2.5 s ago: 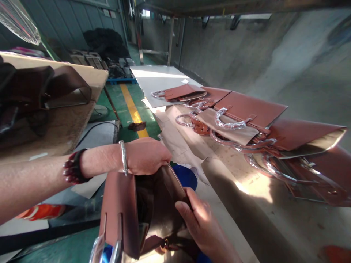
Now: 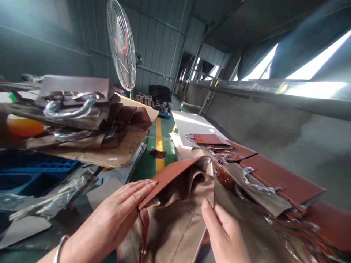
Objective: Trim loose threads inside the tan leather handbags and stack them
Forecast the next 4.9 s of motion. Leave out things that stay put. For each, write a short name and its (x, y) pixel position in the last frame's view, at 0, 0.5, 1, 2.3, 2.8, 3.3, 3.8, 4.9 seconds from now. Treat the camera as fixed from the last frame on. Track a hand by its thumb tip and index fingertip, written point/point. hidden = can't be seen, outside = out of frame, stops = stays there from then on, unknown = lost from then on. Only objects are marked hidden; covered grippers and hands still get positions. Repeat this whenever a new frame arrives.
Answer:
tan leather handbag: (170, 216) (182, 226) (177, 214) (175, 228) (172, 240) (170, 244) (171, 244) (174, 240)
left hand: (138, 205)/(156, 185) (160, 197)/(168, 207) (174, 205)/(186, 217) (191, 212)/(191, 222) (185, 208)/(183, 216) (184, 214)/(182, 217) (185, 215)/(182, 217) (189, 215)/(179, 225)

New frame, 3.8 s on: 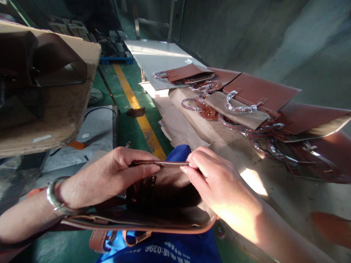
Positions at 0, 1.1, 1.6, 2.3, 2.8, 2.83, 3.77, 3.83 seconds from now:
tan leather handbag: (151, 203) (155, 196) (158, 196) (165, 200) (164, 208) (164, 209) (167, 211) (168, 213)
left hand: (161, 170)/(164, 168) (168, 166)/(161, 177) (174, 172)/(165, 181) (171, 174)/(167, 185) (170, 178)/(164, 190) (170, 178)/(164, 190) (174, 186)/(165, 197) (178, 192)/(167, 201)
right hand: (189, 164)/(193, 175) (184, 161)/(192, 169) (183, 163)/(189, 171) (189, 175)/(194, 180) (194, 171)/(198, 179) (194, 171)/(198, 179) (192, 166)/(197, 174) (192, 167)/(197, 175)

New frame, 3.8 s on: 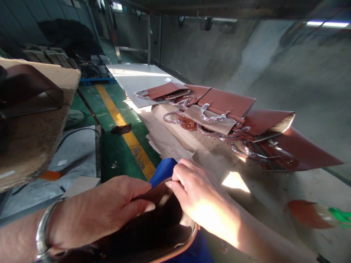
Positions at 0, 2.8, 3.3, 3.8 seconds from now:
tan leather handbag: (148, 232) hidden hidden (117, 190)

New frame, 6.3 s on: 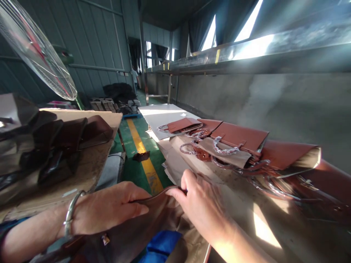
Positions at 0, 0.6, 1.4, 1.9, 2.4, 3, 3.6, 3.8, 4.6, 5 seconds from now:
tan leather handbag: (145, 230) (164, 237) (164, 229) (163, 223) (154, 220) (156, 224) (148, 232) (142, 239) (122, 247) (118, 254)
right hand: (171, 190)/(180, 187) (166, 196)/(171, 207) (185, 202)/(191, 219) (179, 215)/(183, 198) (193, 208)/(181, 202) (184, 196)/(177, 192) (177, 191)/(178, 196) (176, 190)/(178, 195) (174, 196)/(173, 177) (163, 190)/(159, 185)

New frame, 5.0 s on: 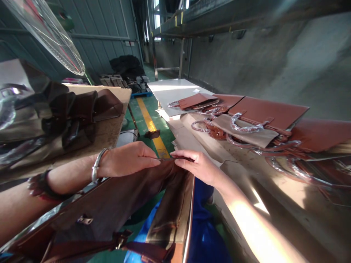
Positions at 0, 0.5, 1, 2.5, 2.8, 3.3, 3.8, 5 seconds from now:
tan leather handbag: (134, 208) (143, 191) (147, 189) (150, 199) (147, 196) (147, 198) (148, 205) (136, 192)
left hand: (160, 162)/(153, 174) (162, 161)/(150, 171) (164, 159)/(150, 170) (162, 153)/(158, 164) (163, 152)/(158, 164) (165, 155)/(157, 163) (162, 160)/(160, 171) (153, 171)/(158, 170)
right hand: (175, 161)/(170, 156) (178, 165)/(172, 151) (181, 158)/(176, 161) (186, 167)/(184, 163) (184, 157)/(179, 153) (184, 160)/(180, 162) (183, 159)/(186, 164) (169, 163)/(167, 170)

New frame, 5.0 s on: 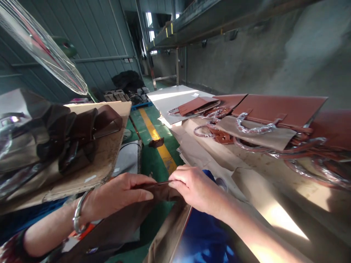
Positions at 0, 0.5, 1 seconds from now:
tan leather handbag: (134, 223) (155, 222) (147, 204)
left hand: (153, 194)/(160, 190) (168, 186)/(174, 188) (141, 166)/(147, 173)
right hand: (171, 181)/(170, 190) (172, 184)/(171, 192) (165, 183)/(158, 176)

